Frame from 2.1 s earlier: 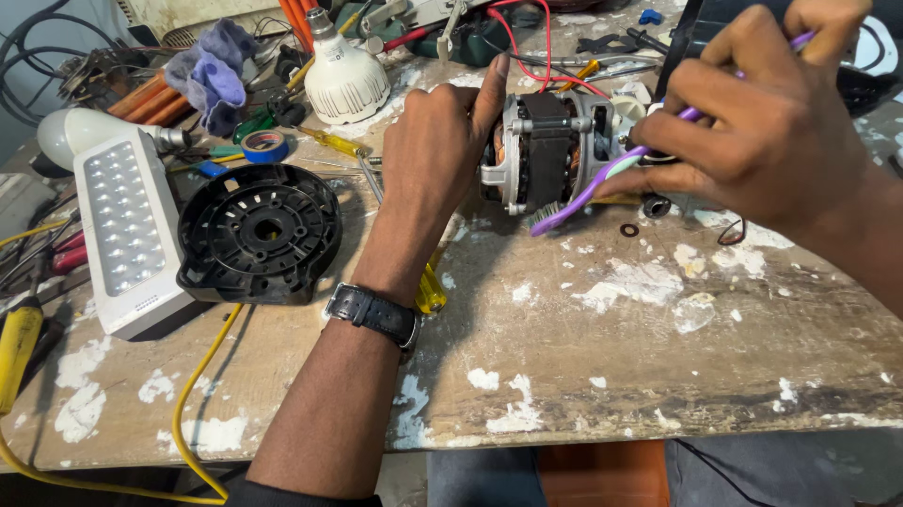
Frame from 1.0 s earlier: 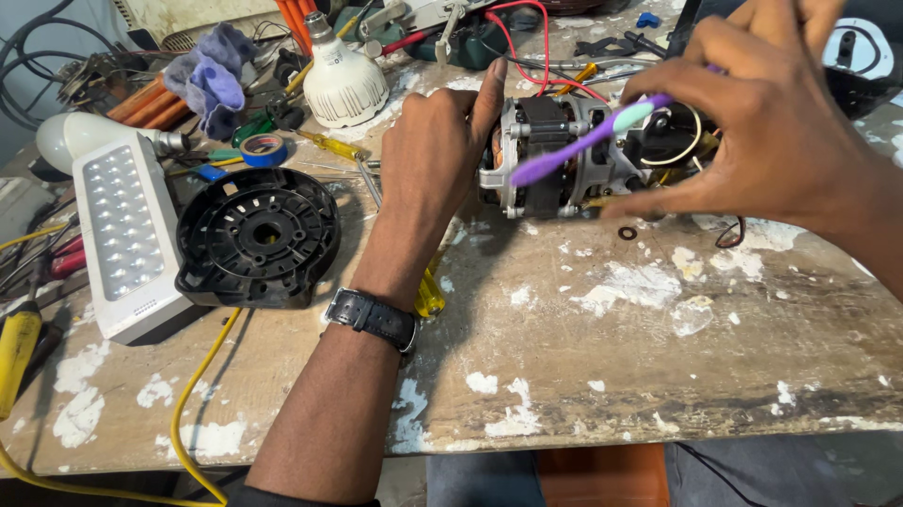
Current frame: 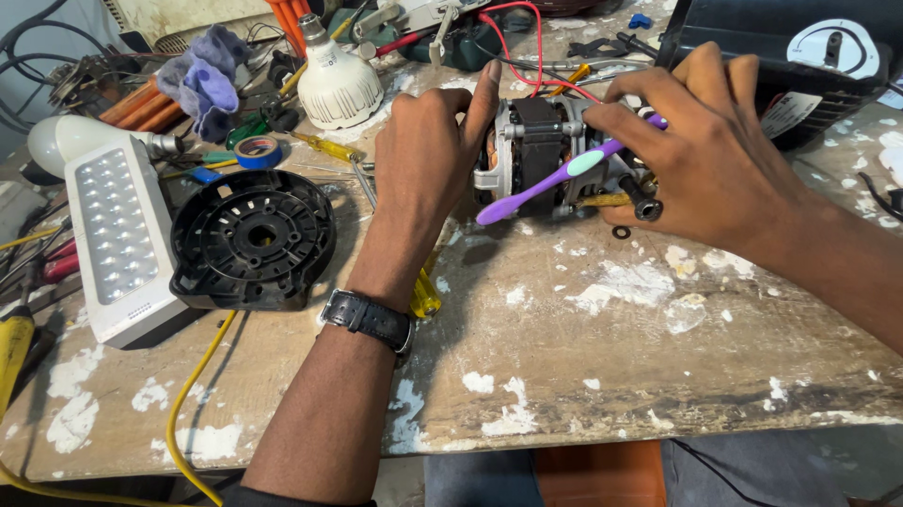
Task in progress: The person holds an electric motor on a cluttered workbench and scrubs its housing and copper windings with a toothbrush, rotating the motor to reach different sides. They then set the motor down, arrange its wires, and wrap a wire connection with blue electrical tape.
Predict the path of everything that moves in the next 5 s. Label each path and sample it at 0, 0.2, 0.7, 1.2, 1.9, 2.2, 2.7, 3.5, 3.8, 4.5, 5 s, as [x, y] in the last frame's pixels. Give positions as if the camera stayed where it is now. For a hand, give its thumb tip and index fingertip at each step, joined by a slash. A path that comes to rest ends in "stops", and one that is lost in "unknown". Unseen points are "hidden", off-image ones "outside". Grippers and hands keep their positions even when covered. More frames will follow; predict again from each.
electric motor with wires: [540, 155] [541, 154] [563, 139] [572, 114] [571, 83] [585, 84] stops
purple toothbrush: [604, 151] [604, 158] [637, 128] [677, 62] [719, 26] [694, 55] [790, 13] [779, 24] [755, 42] [782, 28] [734, 60]
left hand: [498, 76]/[474, 127] [497, 72]/[470, 119] [549, 133]/[502, 68] [556, 87]/[507, 53] outside/[516, 27] outside/[532, 25] outside/[536, 26] outside/[546, 17] stops
right hand: [603, 220]/[598, 120] [600, 218]/[596, 117] [643, 217]/[632, 96] [650, 183]/[640, 60] [694, 51]/[705, 28] [645, 112]/[677, 55] [723, 44]/[794, 33] [694, 61]/[771, 47] [685, 82]/[777, 52] [699, 57]/[768, 48] [683, 109]/[769, 61]

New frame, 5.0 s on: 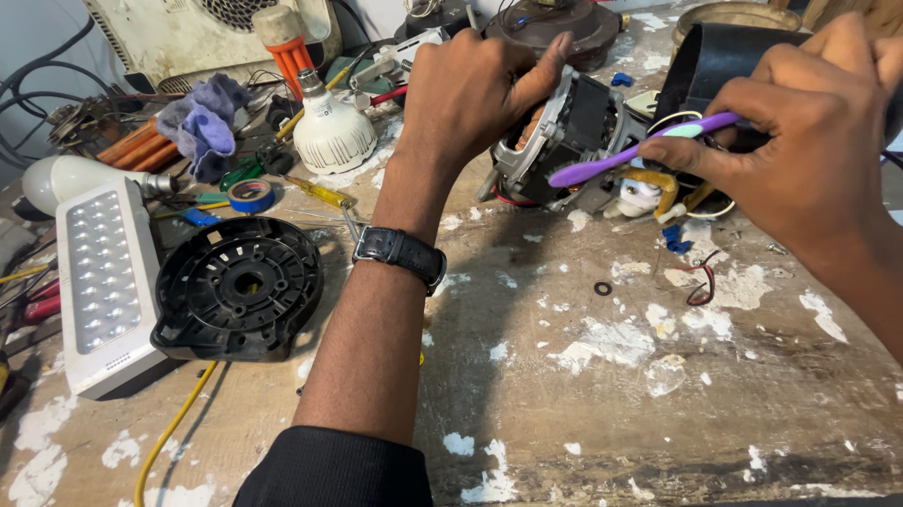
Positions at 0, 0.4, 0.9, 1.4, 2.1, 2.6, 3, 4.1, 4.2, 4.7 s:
electric motor with wires: [564, 138] [569, 134] [563, 126] [550, 118] [538, 112] [523, 101] [518, 101] stops
purple toothbrush: [708, 124] [675, 150] [700, 135] [695, 125] [642, 157] [624, 155] [626, 146] [642, 147] [636, 156] [629, 163]
left hand: [566, 57]/[531, 75] [561, 47]/[526, 75] [549, 41]/[521, 67] [527, 33]/[503, 65] [503, 26]/[479, 66] [471, 19]/[464, 64] [462, 21]/[458, 65] stops
right hand: [663, 166]/[741, 126] [653, 179]/[737, 134] [661, 180]/[734, 125] [667, 166]/[720, 118] [625, 178]/[644, 139] [636, 149]/[637, 141] [628, 166]/[631, 132] [644, 167]/[679, 162] [640, 177]/[663, 168] [633, 180]/[659, 166]

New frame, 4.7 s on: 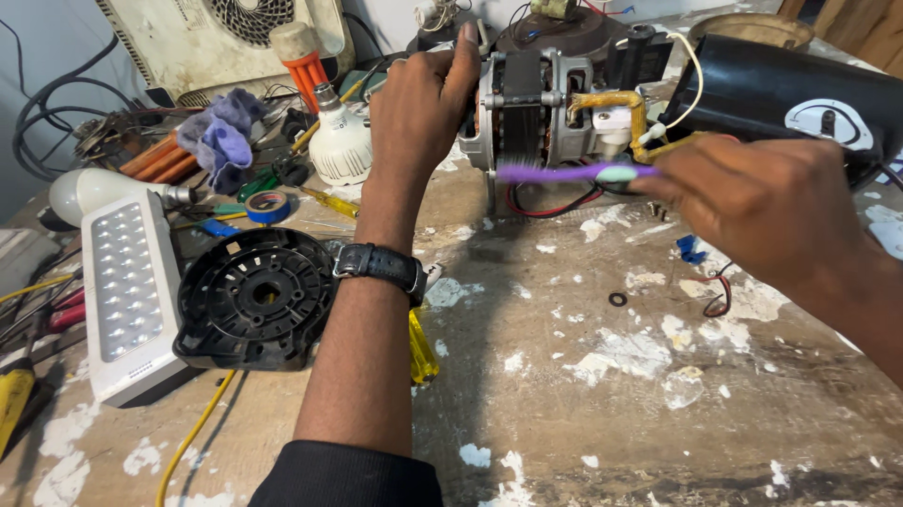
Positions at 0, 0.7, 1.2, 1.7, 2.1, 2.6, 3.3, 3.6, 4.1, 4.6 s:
purple toothbrush: [642, 173] [634, 184] [629, 180] [632, 179] [632, 178] [614, 178] [619, 187] [617, 190] [630, 180] [632, 186]
right hand: [646, 190]/[672, 175] [642, 207]/[660, 186] [652, 196]/[645, 182] [643, 191]/[650, 179] [652, 188]/[652, 177] [624, 205]/[634, 198] [618, 206]/[634, 200] [626, 204]/[643, 205] [664, 199]/[654, 185] [667, 200]/[661, 181]

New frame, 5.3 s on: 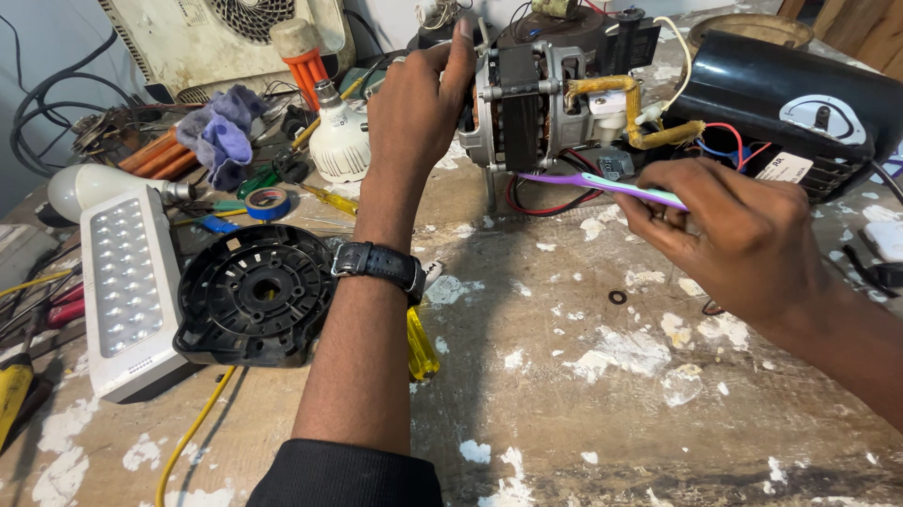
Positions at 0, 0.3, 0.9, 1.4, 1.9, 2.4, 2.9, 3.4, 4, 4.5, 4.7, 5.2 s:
purple toothbrush: [621, 189] [615, 207] [620, 199] [624, 205] [550, 229] [558, 216] [550, 232] [544, 253] [545, 243] [601, 238] [613, 186] [641, 141]
left hand: [466, 32]/[467, 59] [467, 32]/[468, 65] [468, 35]/[469, 64] [471, 32]/[469, 63] [461, 36]/[462, 86] [468, 37]/[468, 86] [467, 35]/[469, 75] [467, 36]/[466, 79] stops
right hand: [635, 209]/[651, 185] [619, 230]/[638, 222] [631, 215]/[658, 195] [622, 211]/[634, 203] [548, 239]/[554, 225] [570, 229]/[563, 221] [549, 241]/[552, 239] [555, 268]/[558, 258] [543, 249]/[550, 239] [570, 245]/[610, 241] [603, 189]/[616, 183] [647, 137]/[664, 116]

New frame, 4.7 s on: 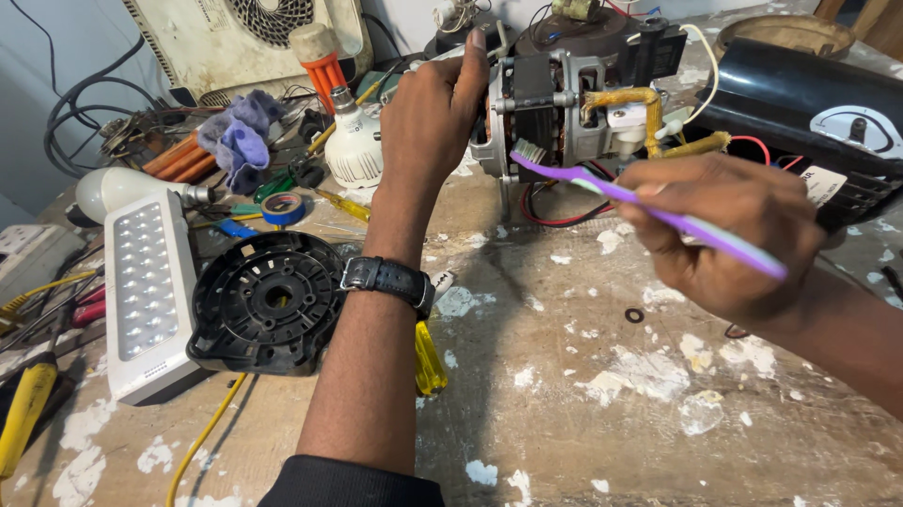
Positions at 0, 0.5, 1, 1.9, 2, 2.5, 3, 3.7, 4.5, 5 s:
purple toothbrush: [632, 199] [663, 153] [689, 129] [705, 100] [690, 109] [687, 103] [686, 103] [702, 90] [684, 114] [673, 136]
right hand: [622, 202]/[635, 196] [669, 149]/[688, 127] [692, 121]/[711, 103] [729, 97]/[744, 83] [710, 100]/[739, 83] [709, 89]/[720, 72] [709, 78]/[701, 83] [720, 76]/[708, 86] [705, 100]/[693, 100] [682, 116]/[685, 102]

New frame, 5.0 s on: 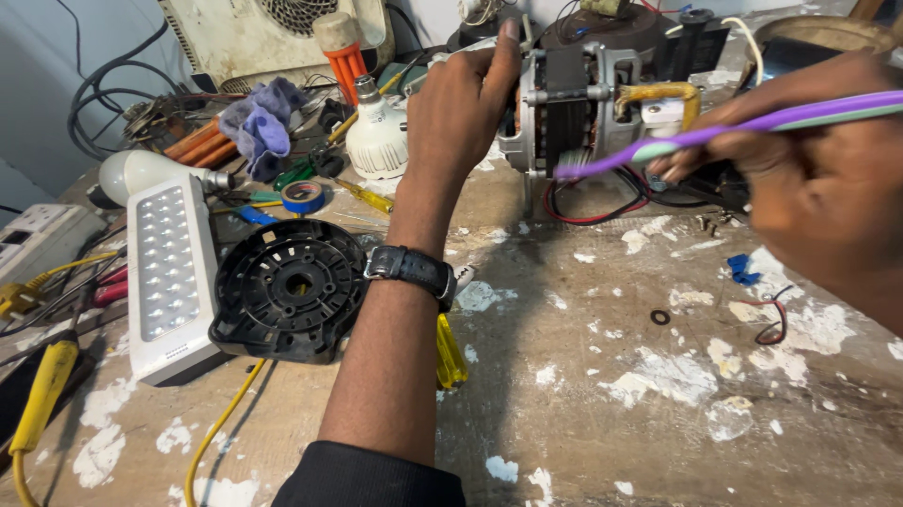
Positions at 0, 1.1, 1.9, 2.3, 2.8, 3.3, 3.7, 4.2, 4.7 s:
electric motor with wires: [567, 108] [560, 118] [556, 117] [557, 118] [557, 119] [555, 120] [552, 117] [533, 111] [533, 114]
purple toothbrush: [708, 135] [710, 124] [754, 91] [779, 84] [792, 89] [798, 83] [855, 44] [765, 125] [702, 189]
left hand: [513, 33]/[508, 80] [507, 37]/[502, 94] [505, 37]/[499, 97] [506, 37]/[499, 95] [506, 37]/[498, 96] [505, 36]/[496, 98] [501, 37]/[490, 100] [471, 43]/[470, 108] [472, 45]/[466, 109]
right hand: [719, 114]/[723, 100] [727, 108]/[731, 101] [780, 62]/[781, 56] [826, 59]/[816, 66] [832, 78]/[828, 78] [855, 65]/[838, 70] outside/[831, 90] [769, 104]/[812, 120] [693, 174]/[743, 199]

